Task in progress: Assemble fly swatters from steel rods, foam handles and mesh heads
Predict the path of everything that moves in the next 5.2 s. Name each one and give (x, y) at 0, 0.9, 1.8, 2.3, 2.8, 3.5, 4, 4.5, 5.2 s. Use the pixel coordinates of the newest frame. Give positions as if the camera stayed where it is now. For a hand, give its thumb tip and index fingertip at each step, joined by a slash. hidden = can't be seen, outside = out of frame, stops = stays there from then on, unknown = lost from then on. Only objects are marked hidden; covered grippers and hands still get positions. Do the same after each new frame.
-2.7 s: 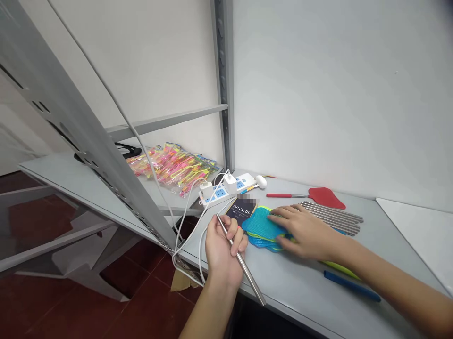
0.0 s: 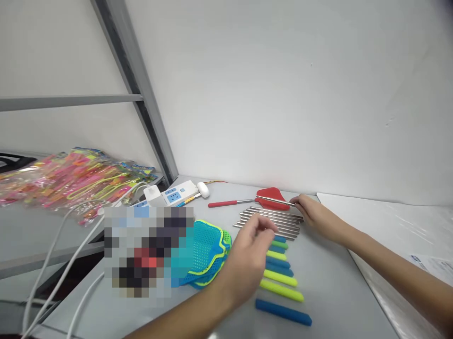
red mesh swatter head: (273, 198) (272, 197) (326, 189) (273, 224) (269, 233) (277, 232) (272, 231) (269, 228) (281, 260)
red foam handle: (222, 203) hidden (311, 305) (396, 335) hidden hidden hidden hidden outside
steel rod: (245, 201) (246, 201) (312, 251) (337, 276) hidden hidden hidden hidden (350, 277)
left hand: (268, 231)/(273, 233) (235, 198)/(240, 200) (322, 265)/(327, 279) (302, 249)/(295, 268) (289, 237)/(285, 280) (299, 236)/(297, 277) (290, 235)/(296, 280) (288, 234)/(296, 273) (296, 259)/(316, 309)
right hand: (297, 204)/(290, 206) (295, 211)/(282, 209) (322, 240)/(314, 248) (331, 264)/(328, 291) (322, 267)/(308, 253) (328, 259)/(323, 251) (322, 255)/(313, 267) (317, 250)/(307, 250) (380, 295)/(357, 270)

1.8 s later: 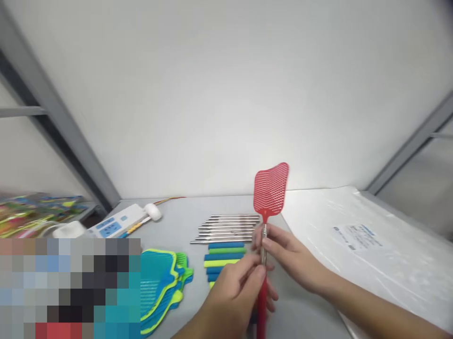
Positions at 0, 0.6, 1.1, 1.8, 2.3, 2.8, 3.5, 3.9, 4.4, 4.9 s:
red mesh swatter head: (270, 190) (228, 235) (227, 244) (233, 241) (229, 241) (224, 240) (232, 271) outside outside outside
red foam handle: (262, 306) (321, 304) hidden hidden hidden hidden (404, 283) outside hidden (264, 301)
steel rod: (263, 250) (281, 268) hidden hidden hidden hidden (288, 267) (345, 281) outside hidden
left hand: (266, 263)/(274, 274) (243, 254)/(245, 274) (238, 245)/(235, 291) (244, 242)/(244, 284) (238, 242)/(245, 287) (236, 242)/(245, 280) (238, 267)/(253, 312) unknown
right hand: (263, 240)/(260, 248) (271, 260)/(272, 286) (271, 264)/(261, 253) (275, 254)/(270, 248) (268, 252)/(264, 267) (264, 250)/(258, 252) (306, 275)/(287, 259) outside (366, 324)/(348, 308) outside

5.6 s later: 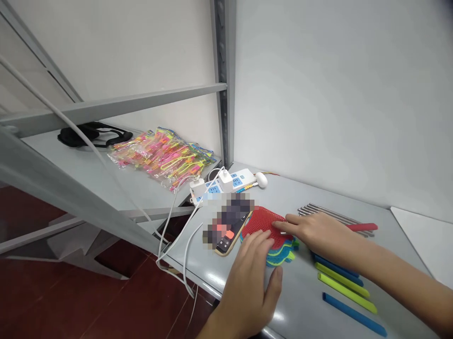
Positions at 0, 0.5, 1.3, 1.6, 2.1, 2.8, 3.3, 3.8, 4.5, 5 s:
red foam handle: (361, 227) (438, 325) hidden hidden hidden outside outside (371, 314) (374, 289) (374, 289)
steel rod: hidden outside hidden hidden hidden hidden hidden hidden (332, 198) (331, 200)
left hand: (275, 274)/(277, 242) (347, 320)/(348, 274) outside unknown
right hand: (305, 229)/(278, 225) outside/(407, 256) unknown

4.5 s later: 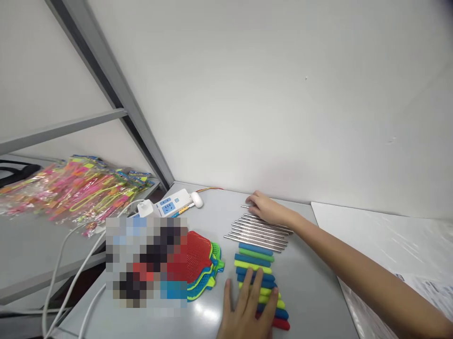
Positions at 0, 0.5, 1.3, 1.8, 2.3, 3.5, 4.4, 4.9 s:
red foam handle: (275, 321) (275, 321) (275, 321) (275, 321) (275, 321) (269, 335) outside (261, 321)
left hand: (269, 311)/(277, 289) (265, 300)/(275, 275) (257, 326)/(260, 287) (253, 331)/(240, 282) (252, 334)/(243, 284) outside/(257, 314) (215, 309)/(236, 295) (266, 323)/(277, 318)
right hand: (251, 207)/(247, 205) (271, 212)/(268, 217) (292, 313)/(297, 278) (287, 338)/(301, 290) outside/(303, 300) outside/(286, 330) (251, 298)/(252, 298) (240, 210)/(241, 210)

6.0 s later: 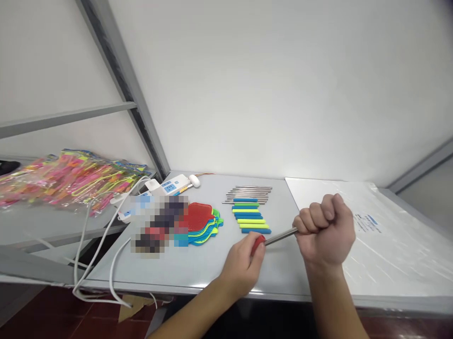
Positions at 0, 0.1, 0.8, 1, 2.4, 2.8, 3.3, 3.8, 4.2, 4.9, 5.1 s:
red foam handle: (256, 245) (258, 246) (261, 253) (261, 252) (243, 248) (251, 243) (248, 247) (246, 244) stops
steel rod: (290, 233) (292, 236) (295, 238) (292, 240) (267, 259) (272, 250) (268, 248) (272, 242) stops
left hand: (263, 245)/(266, 249) (265, 248)/(267, 250) (270, 253)/(269, 259) (271, 253)/(268, 262) (234, 224)/(238, 228) (245, 226)/(250, 232) (245, 250)/(247, 247) (236, 258)/(235, 235) (236, 274)/(228, 243) (234, 273)/(229, 243) (234, 262)/(236, 239)
right hand: (334, 197)/(331, 223) (340, 202)/(335, 227) (346, 206)/(337, 230) (341, 208)/(331, 231) (275, 264)/(272, 266) (279, 253)/(271, 253) (274, 249)/(271, 249) (285, 255)/(289, 235) (282, 261)/(291, 238) unknown

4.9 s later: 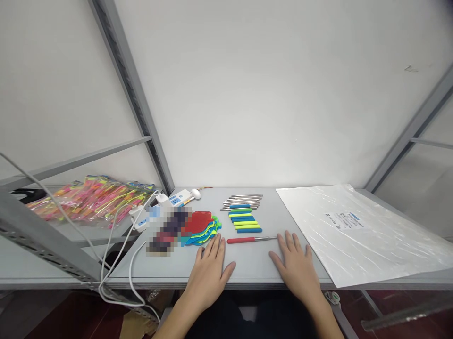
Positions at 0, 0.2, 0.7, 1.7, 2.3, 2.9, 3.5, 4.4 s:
red mesh swatter head: (198, 221) (198, 221) (198, 221) (194, 226) (234, 204) (273, 225) (284, 227) (280, 231)
red foam handle: (241, 240) (241, 240) (249, 244) (198, 245) (206, 249) (231, 253) (231, 254) (224, 255)
steel rod: (263, 238) (263, 238) (265, 241) (192, 226) (201, 223) (248, 239) (249, 241) (244, 246)
left hand: (231, 263)/(227, 241) (231, 253)/(231, 235) (253, 242)/(251, 249) (192, 236)/(202, 239) (201, 234)/(210, 240) (241, 252)/(245, 254) (240, 254)/(243, 248) (230, 256)/(235, 250)

